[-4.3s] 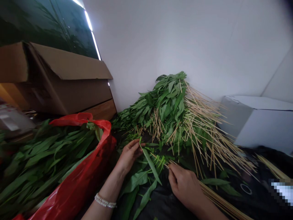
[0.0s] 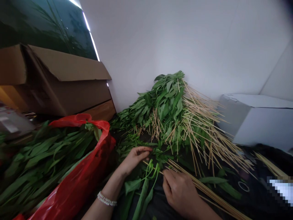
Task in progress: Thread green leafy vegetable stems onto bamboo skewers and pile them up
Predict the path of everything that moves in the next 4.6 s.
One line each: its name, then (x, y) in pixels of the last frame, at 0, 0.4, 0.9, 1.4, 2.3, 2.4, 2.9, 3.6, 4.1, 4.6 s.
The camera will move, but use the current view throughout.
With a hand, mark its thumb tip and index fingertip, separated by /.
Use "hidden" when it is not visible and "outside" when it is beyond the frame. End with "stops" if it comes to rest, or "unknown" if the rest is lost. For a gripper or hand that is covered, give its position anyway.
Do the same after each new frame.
bamboo skewer with greens: (156, 170) (158, 168) (158, 167) (158, 167) (161, 160) stops
green vegetable stem: hidden hidden hidden (141, 134) (150, 149) (150, 149) (150, 149) (152, 151) (150, 153) (151, 154)
left hand: (150, 153)/(153, 151) (166, 149)/(166, 149) (166, 148)/(164, 147) (141, 131)/(140, 127) (151, 151)/(151, 149) (151, 151)/(152, 150) (151, 151)/(152, 150) (152, 152)/(153, 152) (151, 151)/(151, 154) (152, 151)/(152, 155)
right hand: (167, 178)/(165, 184) (169, 179)/(165, 180) (170, 180)/(166, 180) (171, 178)/(166, 178) (173, 171)/(166, 168) (173, 171)/(166, 168) (174, 171)/(166, 167) (174, 172)/(166, 169) (174, 175)/(164, 169) (175, 176)/(165, 168)

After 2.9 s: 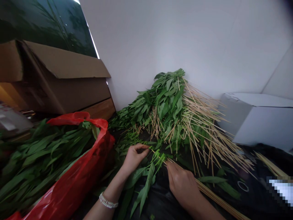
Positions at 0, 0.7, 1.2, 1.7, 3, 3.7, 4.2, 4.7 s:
bamboo skewer with greens: (161, 158) (161, 159) (159, 160) (160, 159) (154, 167) (159, 163) (161, 160) (161, 161)
left hand: (150, 150)/(151, 149) (151, 151)/(152, 151) (150, 149)/(150, 152) (151, 149)/(151, 153) (150, 148)/(151, 149) (152, 150)/(151, 149) (150, 149)/(151, 146) (149, 158)/(152, 151)
right hand: (172, 169)/(165, 166) (173, 171)/(165, 167) (172, 174)/(163, 167) (173, 174)/(164, 166) (167, 179)/(162, 179) (170, 174)/(165, 175) (171, 170)/(166, 170) (171, 170)/(166, 170)

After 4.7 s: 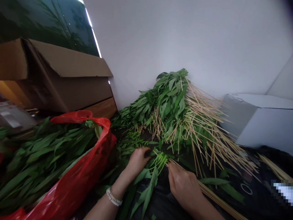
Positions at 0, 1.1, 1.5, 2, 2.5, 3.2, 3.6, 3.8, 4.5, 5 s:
bamboo skewer with greens: (163, 161) (162, 160) (162, 160) (163, 160) (163, 160) (162, 160) (161, 161) (157, 166) (149, 178) (149, 178)
green vegetable stem: (149, 153) (150, 145) (151, 146) (152, 148) (153, 148) (153, 151) (156, 156) hidden hidden hidden
broad-leafed green sprig: hidden hidden hidden hidden hidden hidden hidden hidden (158, 159) (148, 150)
left hand: (150, 157)/(153, 151) (152, 147)/(153, 144) (153, 148)/(153, 146) (154, 149)/(154, 148) (154, 149)/(154, 148) (154, 151)/(154, 152) (157, 157)/(156, 158) (148, 145)/(151, 147) (155, 159)/(155, 158) (147, 142)/(145, 145)
right hand: (173, 171)/(168, 170) (173, 171)/(168, 172) (173, 170)/(168, 168) (172, 170)/(168, 169) (173, 171)/(168, 170) (173, 172)/(167, 171) (173, 173)/(166, 172) (170, 178)/(164, 180) (164, 192)/(163, 198) (164, 192)/(162, 197)

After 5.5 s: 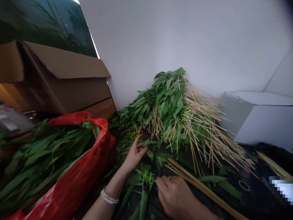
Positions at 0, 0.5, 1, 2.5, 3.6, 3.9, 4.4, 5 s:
bamboo skewer with greens: (148, 177) (152, 170) (152, 170) (160, 158) (160, 159) stops
broad-leafed green sprig: (147, 151) (150, 151) (147, 153) (146, 155) (148, 157) (147, 157) (148, 160) (149, 161)
left hand: (149, 148)/(144, 136) (148, 150)/(150, 147) (146, 146)/(147, 144) (148, 148)/(150, 146) (151, 152)/(151, 150) (151, 151)/(151, 150) (153, 154)/(151, 153) (154, 155)/(153, 155)
right hand: (163, 189)/(160, 194) (165, 181)/(162, 185) (166, 181)/(162, 185) (171, 168)/(165, 167) (171, 171)/(164, 167) (171, 171)/(163, 165) (172, 173)/(162, 166) (173, 175)/(163, 167)

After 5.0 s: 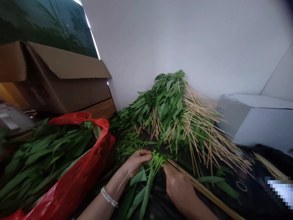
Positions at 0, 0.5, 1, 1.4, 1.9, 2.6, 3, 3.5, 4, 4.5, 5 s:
short green stem piece: hidden hidden (141, 142) (141, 128) (150, 142) (151, 146) (152, 147) (151, 148) (151, 149) (152, 150) (153, 152)
left hand: (154, 156)/(153, 156) (143, 142)/(144, 142) (142, 144)/(144, 140) (143, 132)/(142, 132) (151, 145)/(150, 143) (151, 149)/(152, 147) (151, 150)/(152, 148) (150, 146)/(153, 149) (151, 150)/(151, 149) (152, 150)/(151, 151) (153, 151)/(151, 155)
right hand: (172, 175)/(162, 168) (173, 175)/(164, 170) (173, 175)/(163, 168) (172, 176)/(163, 168) (170, 173)/(163, 166) (171, 168)/(165, 163) (173, 170)/(165, 164) (172, 170)/(165, 165) stops

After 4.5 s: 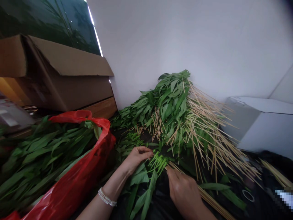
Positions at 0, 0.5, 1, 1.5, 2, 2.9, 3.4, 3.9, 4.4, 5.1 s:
bamboo skewer with greens: (160, 162) (160, 163) (149, 150) (162, 135) (155, 117) (152, 101) stops
bare bamboo skewer: hidden hidden hidden hidden hidden hidden hidden hidden (179, 175) (173, 163)
left hand: (154, 153)/(153, 154) (155, 154)/(153, 157) (139, 139)/(144, 140) (152, 152)/(151, 156) (152, 156)/(150, 146) (152, 154)/(151, 152) (150, 150)/(151, 149) (151, 149)/(153, 151) (133, 160)/(136, 160) (150, 162)/(152, 160)
right hand: (175, 177)/(166, 169) (175, 178)/(166, 170) (173, 170)/(168, 166) (181, 163)/(177, 157) (182, 145)/(177, 138) (148, 113)/(151, 110) (149, 121)/(150, 117) (182, 173)/(180, 179) (191, 181)/(183, 181) (172, 163)/(168, 163)

